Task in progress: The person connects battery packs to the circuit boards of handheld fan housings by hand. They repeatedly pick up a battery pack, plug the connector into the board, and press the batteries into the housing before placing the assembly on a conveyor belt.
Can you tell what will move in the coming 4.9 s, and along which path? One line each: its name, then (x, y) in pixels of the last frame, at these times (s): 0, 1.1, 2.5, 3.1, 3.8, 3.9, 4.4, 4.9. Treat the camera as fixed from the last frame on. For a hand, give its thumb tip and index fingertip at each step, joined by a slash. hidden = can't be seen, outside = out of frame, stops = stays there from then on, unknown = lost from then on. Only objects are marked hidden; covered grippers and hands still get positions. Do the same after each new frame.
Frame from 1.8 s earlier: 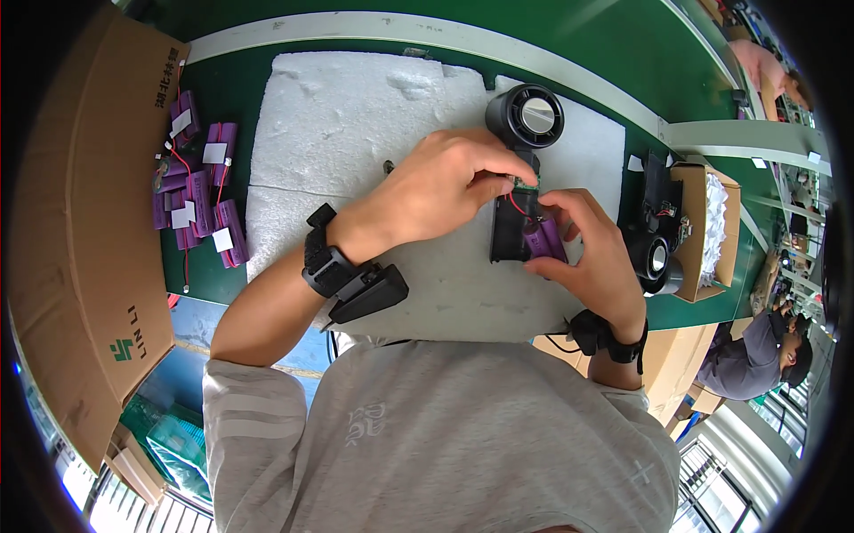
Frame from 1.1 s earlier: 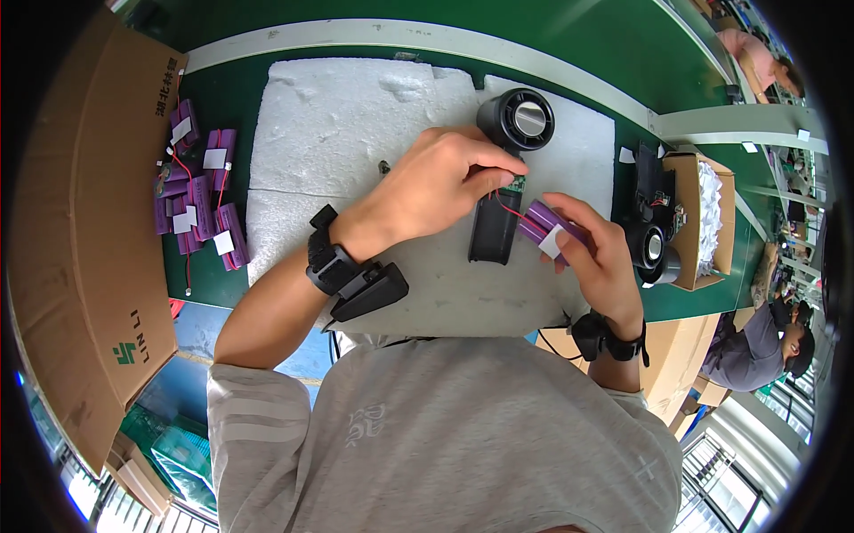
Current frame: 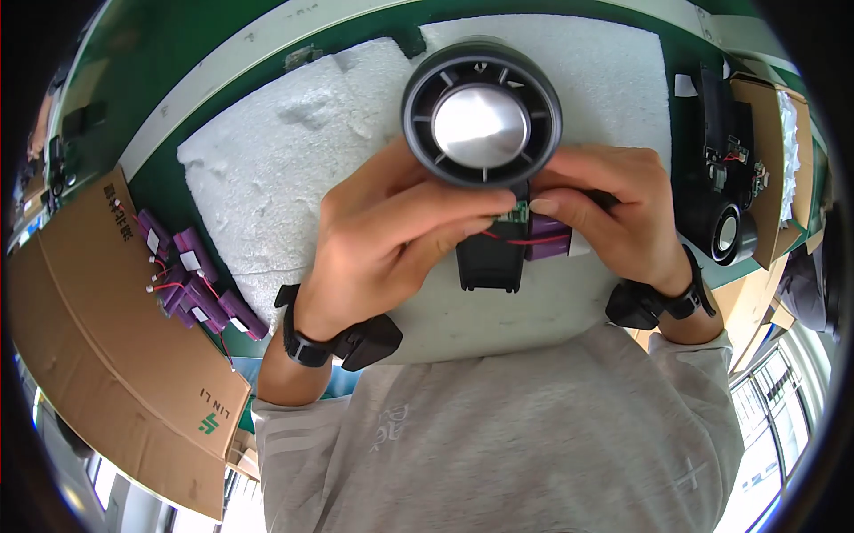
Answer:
black handheld fan housing: (486, 167) (515, 181) (513, 174) (496, 174) (507, 186) (504, 183) (504, 176) (498, 175)
purple battery pack: (551, 237) (538, 268) (543, 255) (548, 257) (545, 265) (543, 264) (542, 263) (541, 257)
left hand: (476, 213)/(506, 188) (486, 271)/(516, 231) (480, 244)/(512, 227) (465, 248)/(501, 227) (472, 261)/(500, 245) (473, 261)/(499, 240) (485, 253)/(507, 222) (488, 257)/(508, 228)
right hand: (535, 196)/(521, 154) (539, 228)/(564, 215) (536, 229)/(549, 207) (535, 244)/(532, 203) (539, 254)/(534, 203) (535, 261)/(534, 204) (529, 264)/(527, 203) (528, 255)/(526, 197)

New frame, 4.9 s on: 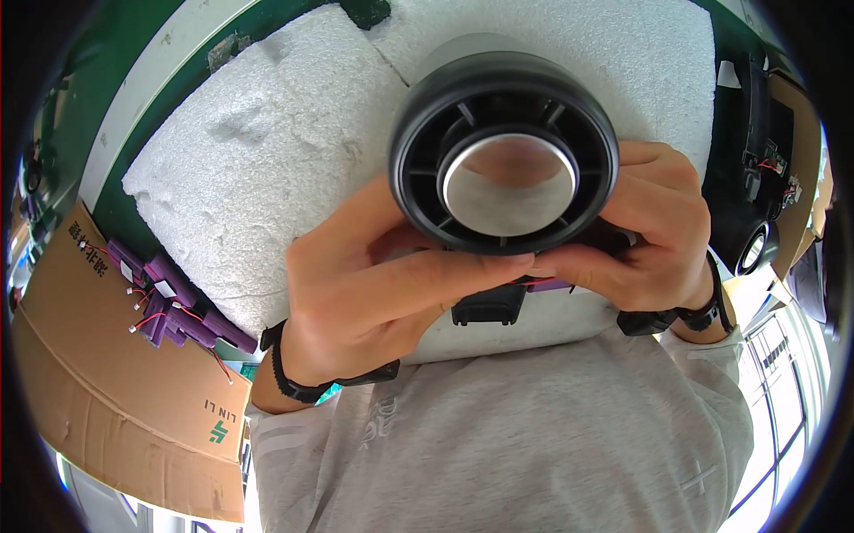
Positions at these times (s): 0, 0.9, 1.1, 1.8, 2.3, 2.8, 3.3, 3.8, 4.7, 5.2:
black handheld fan housing: (502, 176) (512, 182) (515, 180) (508, 176) (487, 178) (493, 190) (485, 188) (495, 187) (498, 203) (497, 194)
purple battery pack: (552, 282) (555, 300) (554, 300) (555, 290) (561, 284) (565, 292) (586, 258) (598, 253) (571, 287) (553, 307)
left hand: (489, 278)/(515, 255) (494, 312)/(521, 278) (496, 294)/(520, 285) (484, 298)/(516, 271) (478, 271)/(505, 273) (494, 277)/(518, 280) (481, 272)/(504, 265) (488, 277)/(515, 265) (484, 296)/(500, 318) (491, 302)/(522, 282)
right hand: (536, 275)/(537, 207) (554, 271)/(561, 221) (556, 269)/(556, 216) (560, 257)/(552, 218) (540, 266)/(545, 216) (546, 274)/(553, 225) (539, 299)/(543, 229) (540, 278)/(541, 228) (564, 259)/(564, 239) (555, 259)/(579, 241)

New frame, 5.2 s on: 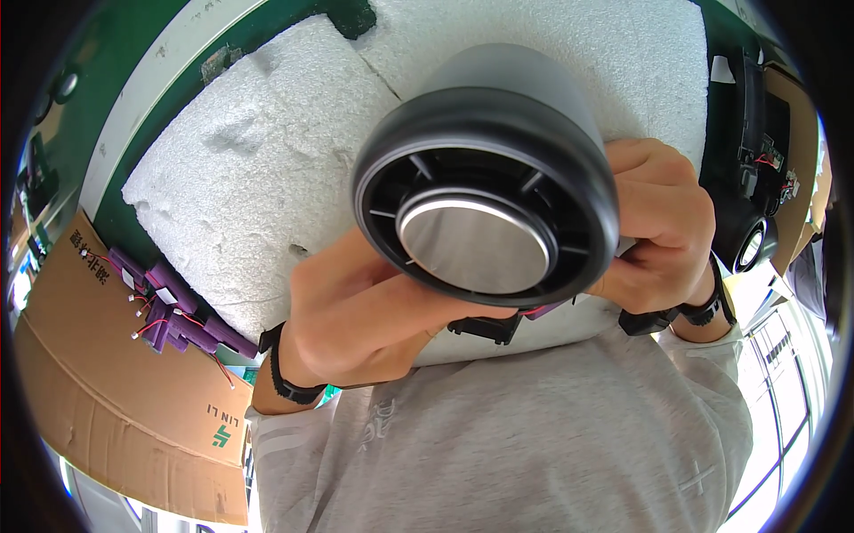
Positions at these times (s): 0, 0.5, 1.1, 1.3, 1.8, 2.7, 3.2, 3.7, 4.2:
black handheld fan housing: (486, 200) (487, 198) (479, 186) (476, 188) (489, 192) (496, 194) (490, 194) (434, 146) (429, 110)
purple battery pack: (544, 310) (549, 300) (556, 289) (554, 297) (550, 305) (546, 308) (549, 301) (561, 237) (560, 180)
left hand: (483, 306)/(511, 286) (482, 278)/(496, 281) (478, 272)/(497, 267) (479, 276)/(490, 276) (482, 282)/(493, 296) (480, 304)/(505, 283) (483, 284)/(509, 284) (437, 220)/(460, 203) (407, 196)/(453, 129)
right hand: (546, 262)/(570, 243) (532, 278)/(553, 236) (537, 273)/(536, 225) (537, 280)/(536, 231) (538, 291)/(548, 234) (539, 282)/(551, 244) (538, 287)/(547, 238) (521, 279)/(517, 182) (560, 210)/(553, 190)

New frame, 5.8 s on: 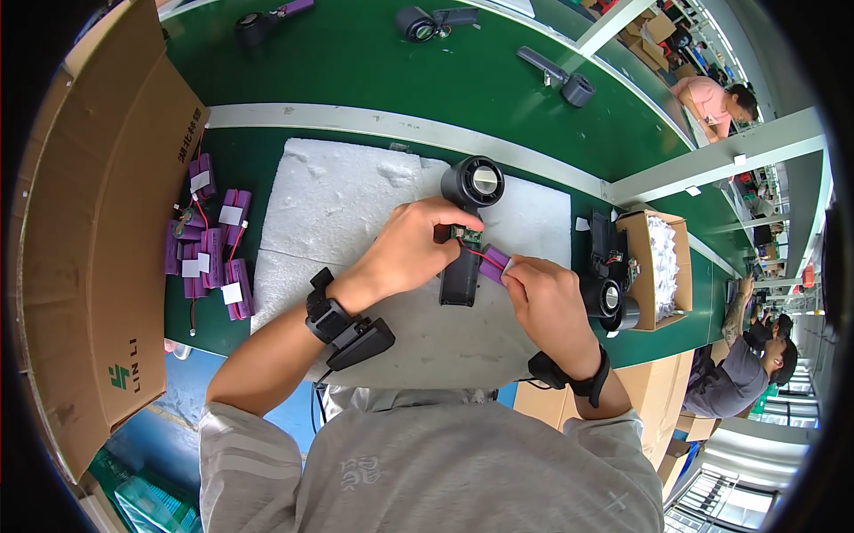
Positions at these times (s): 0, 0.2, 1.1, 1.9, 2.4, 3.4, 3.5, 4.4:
black handheld fan housing: (435, 23) (435, 23) (435, 23) (435, 23) (435, 23) (376, 41) (274, 74) (254, 154)
black handheld fan housing: (559, 77) (559, 77) (559, 77) (559, 77) (559, 77) (559, 77) (559, 77) (527, 64)
right hand: (511, 280)/(513, 274) (510, 281)/(514, 276) (508, 282)/(514, 275) (508, 275)/(514, 267) (666, 209)/(672, 206) (380, 51)/(361, 19) (284, 87)/(278, 53) (503, 49)/(508, 16)

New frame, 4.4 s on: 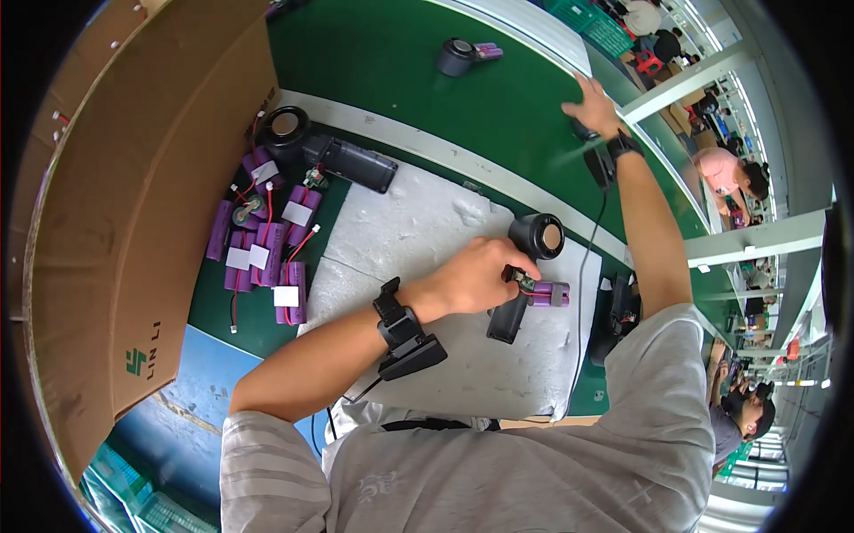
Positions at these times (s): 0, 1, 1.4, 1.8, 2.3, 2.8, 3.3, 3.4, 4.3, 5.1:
purple battery pack: (548, 294) (548, 294) (548, 294) (548, 294) (546, 295) (538, 329) (549, 318) (554, 317) (508, 314) (511, 305)
black handheld fan housing: (583, 125) (389, 130) (328, 146) (339, 142) stops
left hand: (509, 289)/(533, 278) (518, 286)/(543, 276) (520, 284)/(544, 274) (514, 288)/(538, 278) (507, 276)/(528, 262) (500, 277)/(516, 258) (505, 280)/(517, 263) (509, 279)/(521, 260) (496, 277)/(517, 264) (492, 273)/(514, 265)
right hand: (565, 106)/(575, 75) (442, 192)/(390, 120) (392, 178)/(346, 147) (503, 216)/(454, 124) (537, 311)/(541, 271) (540, 343)/(524, 279) (551, 360)/(530, 279) (557, 355)/(539, 275) (500, 352)/(508, 299) (499, 340)/(512, 313)

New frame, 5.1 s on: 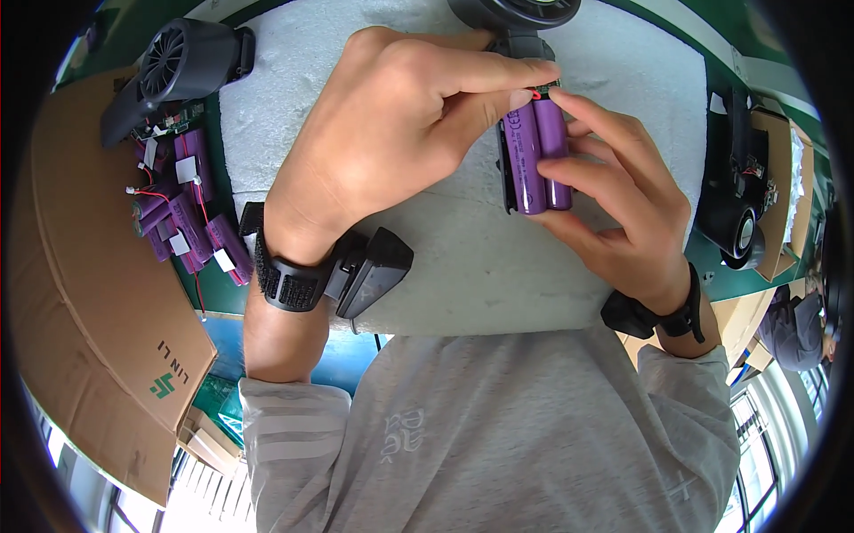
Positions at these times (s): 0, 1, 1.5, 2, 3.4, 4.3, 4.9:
black handheld fan housing: (526, 60) (555, 61) (525, 85) hidden hidden hidden hidden
black handheld fan housing: (157, 79) (157, 79) (157, 79) (157, 79) (652, 145) (595, 148) (604, 112)
purple battery pack: hidden hidden hidden hidden (122, 232) (653, 114) (620, 177)
left hand: (491, 95)/(531, 71) (509, 143)/(533, 78) (528, 127)/(551, 57) (433, 4)/outside (100, 303)/(72, 213) (556, 186)/(545, 143) (549, 161)/(566, 138)
right hand: (543, 205)/(549, 163) (524, 203)/(524, 103) (539, 183)/(536, 101) outside (593, 8)/outside (636, 102)/(614, 63) (580, 151)/(604, 140)

